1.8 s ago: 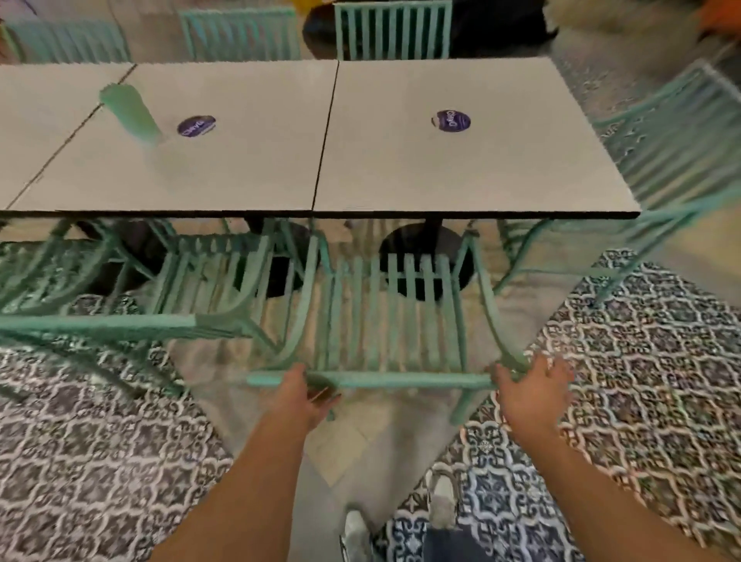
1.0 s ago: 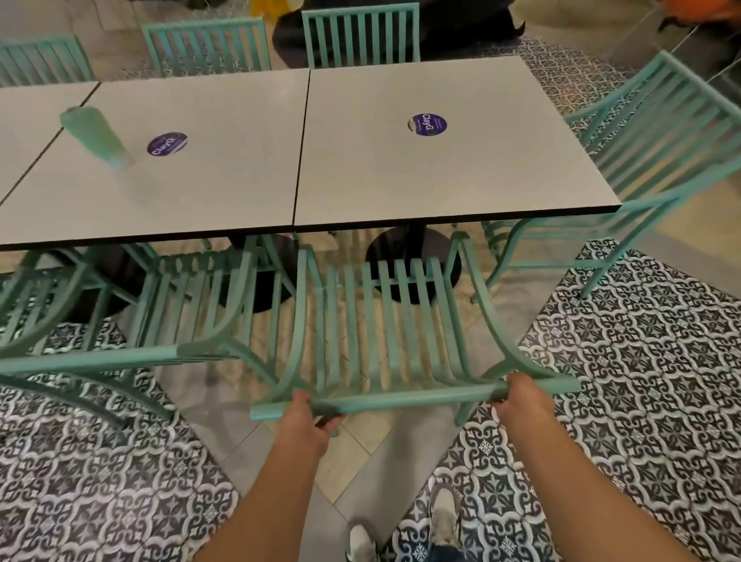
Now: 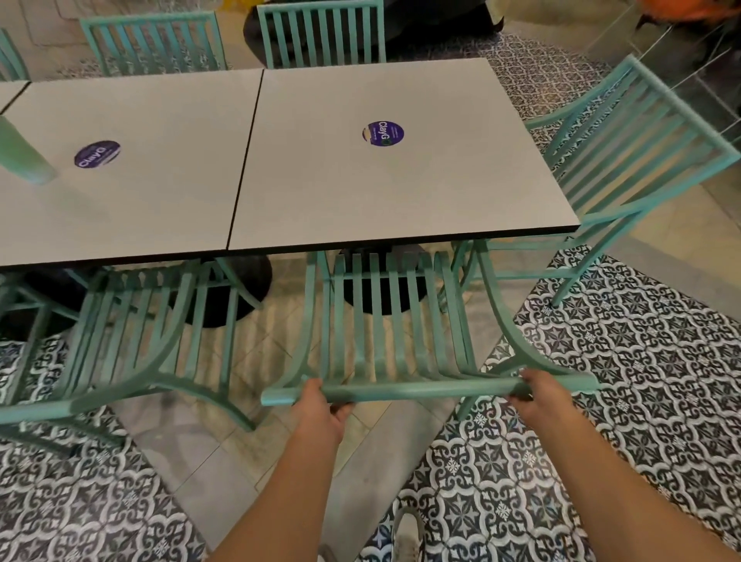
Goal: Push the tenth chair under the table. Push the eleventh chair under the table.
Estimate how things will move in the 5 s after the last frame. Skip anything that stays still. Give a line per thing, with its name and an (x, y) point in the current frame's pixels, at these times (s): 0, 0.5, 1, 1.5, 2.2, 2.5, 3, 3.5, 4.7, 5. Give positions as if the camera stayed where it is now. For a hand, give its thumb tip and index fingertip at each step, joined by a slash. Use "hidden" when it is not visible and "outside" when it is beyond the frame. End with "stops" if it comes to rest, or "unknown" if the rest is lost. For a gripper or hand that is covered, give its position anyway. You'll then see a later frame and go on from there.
mint green slatted armchair: (399, 336) (399, 337) (396, 321) (401, 315) (401, 310) (399, 310) (400, 308) (400, 309) (427, 297) (427, 297)
left hand: (328, 378)/(323, 385) (323, 382)/(316, 393) (323, 362)/(314, 373) (330, 346)/(322, 357) (326, 342)/(320, 353) (328, 340)/(322, 352) (330, 341)/(325, 353) (329, 343)/(319, 354) (434, 291)/(414, 294) (566, 281)/(551, 268)
right hand: (515, 373)/(520, 376) (511, 373)/(514, 373) (505, 351)/(507, 352) (507, 336)/(511, 337) (505, 332)/(509, 333) (505, 332)/(507, 332) (508, 329)/(510, 329) (508, 329)/(511, 332) (592, 317)/(624, 306) (692, 299)/(707, 275)

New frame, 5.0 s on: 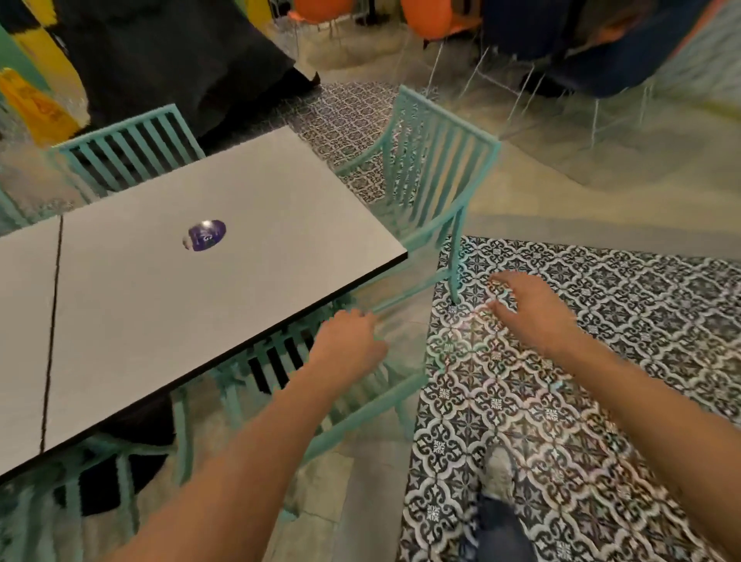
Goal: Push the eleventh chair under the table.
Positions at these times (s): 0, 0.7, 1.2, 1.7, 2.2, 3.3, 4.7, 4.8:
mint green slatted armchair: (417, 197) (417, 197) (417, 197) (406, 169) (412, 160) (429, 135) (433, 114) (434, 112)
left hand: (382, 335)/(371, 322) (519, 133)/(501, 135) (473, 102)/(454, 106) (457, 116)/(442, 130) (454, 116)/(452, 131) (475, 111)/(470, 122) stops
right hand: (487, 304)/(492, 275) (567, 137)/(562, 114) (503, 84)/(491, 75) (450, 89)/(431, 88) (435, 100)/(423, 108) (441, 92)/(436, 99) stops

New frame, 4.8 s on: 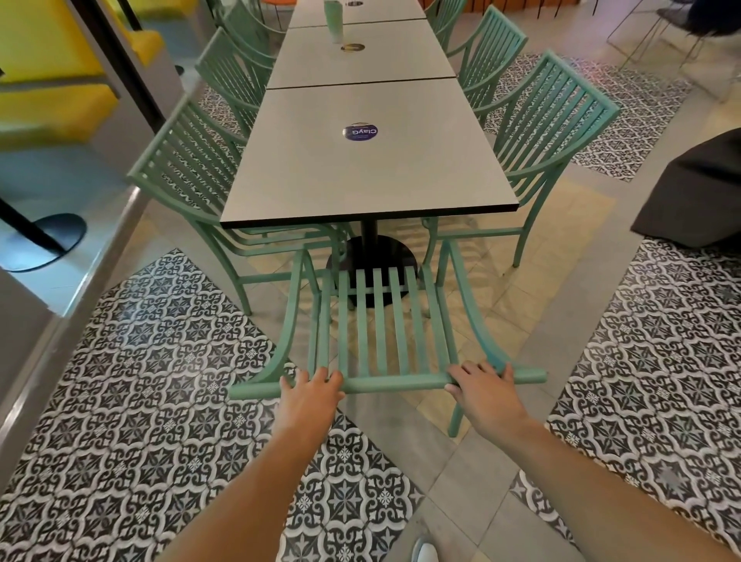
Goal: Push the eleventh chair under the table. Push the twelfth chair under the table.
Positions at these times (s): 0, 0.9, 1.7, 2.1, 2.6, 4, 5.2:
mint green slatted armchair: (379, 331) (207, 57) stops
mint green slatted armchair: (235, 82) (235, 82) (235, 82) (235, 82) (235, 82) (237, 58) (240, 57)
left hand: (340, 391)/(334, 378) (185, 334)/(178, 326) (16, 171)/(16, 168) (21, 86)/(26, 94) (77, 32)/(88, 47) (224, 33)/(227, 39) (231, 38)/(233, 44)
right hand: (448, 381)/(447, 371) (250, 311)/(261, 287) (61, 155)/(83, 152) (73, 91)/(90, 101) (131, 66)/(135, 73) (211, 69)/(214, 81) (213, 66)/(215, 80)

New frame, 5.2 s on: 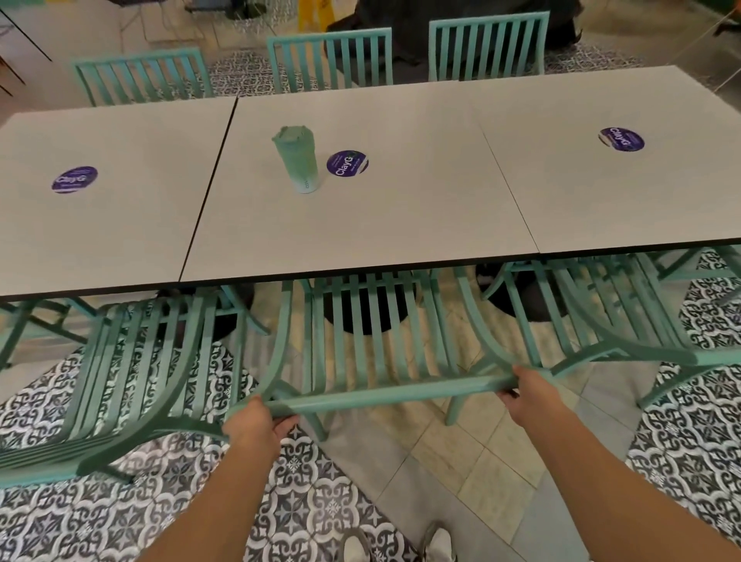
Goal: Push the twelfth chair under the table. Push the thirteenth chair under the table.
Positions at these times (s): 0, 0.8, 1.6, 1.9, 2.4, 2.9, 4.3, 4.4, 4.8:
mint green slatted armchair: (380, 345) (371, 337) (369, 338) (368, 337) (373, 334) (375, 323) stops
mint green slatted armchair: (122, 382) (122, 382) (122, 382) (122, 382) (122, 382) (122, 382) (106, 389) (107, 389) (96, 387)
left hand: (266, 397)/(268, 398) (254, 379)/(253, 381) (254, 382)/(255, 383) (254, 382)/(258, 381) (263, 384)/(267, 385) (168, 419)/(179, 427) outside outside outside
right hand: (511, 364)/(516, 375) (490, 352)/(498, 360) (489, 351)/(498, 360) (489, 351)/(497, 359) (494, 350)/(500, 359) (398, 366)/(398, 375) unknown

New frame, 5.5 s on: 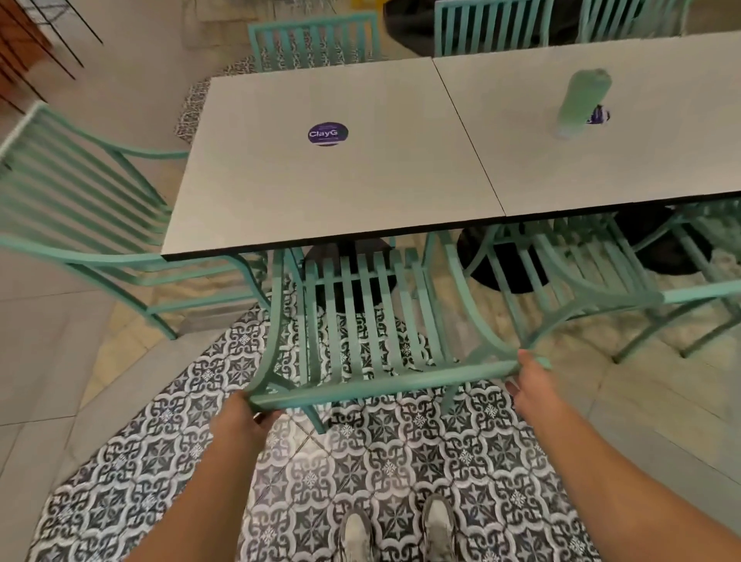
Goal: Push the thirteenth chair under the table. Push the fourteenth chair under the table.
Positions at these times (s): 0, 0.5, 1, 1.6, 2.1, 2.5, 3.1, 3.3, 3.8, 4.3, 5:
mint green slatted armchair: (370, 334) (356, 322) (356, 320) (350, 303) (347, 300) (348, 296) (349, 294) (349, 294) (349, 295) (14, 141) (14, 141)
left hand: (256, 390)/(263, 396) (234, 383)/(246, 387) (238, 378)/(250, 377) (236, 342)/(248, 344) (233, 340)/(239, 339) (223, 333)/(235, 337) (228, 334)/(243, 338) (229, 335)/(242, 339) (228, 334)/(244, 340) (164, 354)/(158, 363) outside
right hand: (515, 350)/(510, 354) (491, 345)/(491, 354) (486, 342)/(482, 345) (471, 307)/(469, 312) (466, 300)/(465, 309) (457, 304)/(456, 314) (462, 303)/(462, 311) (463, 303)/(463, 311) (463, 302)/(461, 310) (266, 374)/(278, 349) outside

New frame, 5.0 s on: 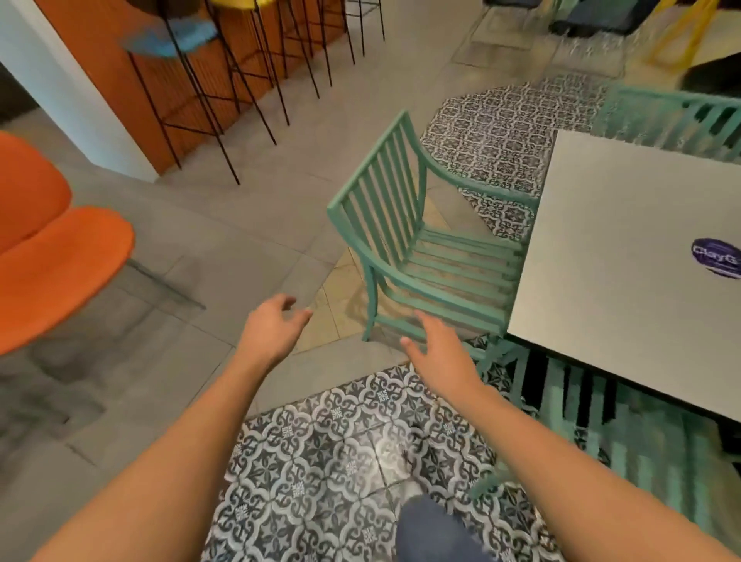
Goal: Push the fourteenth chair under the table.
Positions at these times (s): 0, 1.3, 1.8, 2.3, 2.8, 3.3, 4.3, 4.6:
mint green slatted armchair: (434, 249) (434, 249) (430, 226) (428, 232) (422, 225) (413, 220) (419, 226) (419, 223)
left hand: (309, 306)/(294, 299) (371, 127)/(390, 119) (385, 131)/(403, 136) (385, 137)/(394, 140) (379, 134)/(391, 141) (371, 128)/(381, 133) (396, 115)/(397, 123) (395, 112)/(398, 119)
right hand: (402, 335)/(415, 308) (381, 144)/(396, 158) (391, 149)/(405, 167) (351, 174)/(356, 195) (342, 151)/(345, 188) (333, 147)/(337, 183) (334, 192)/(332, 208) (334, 195)/(332, 200)

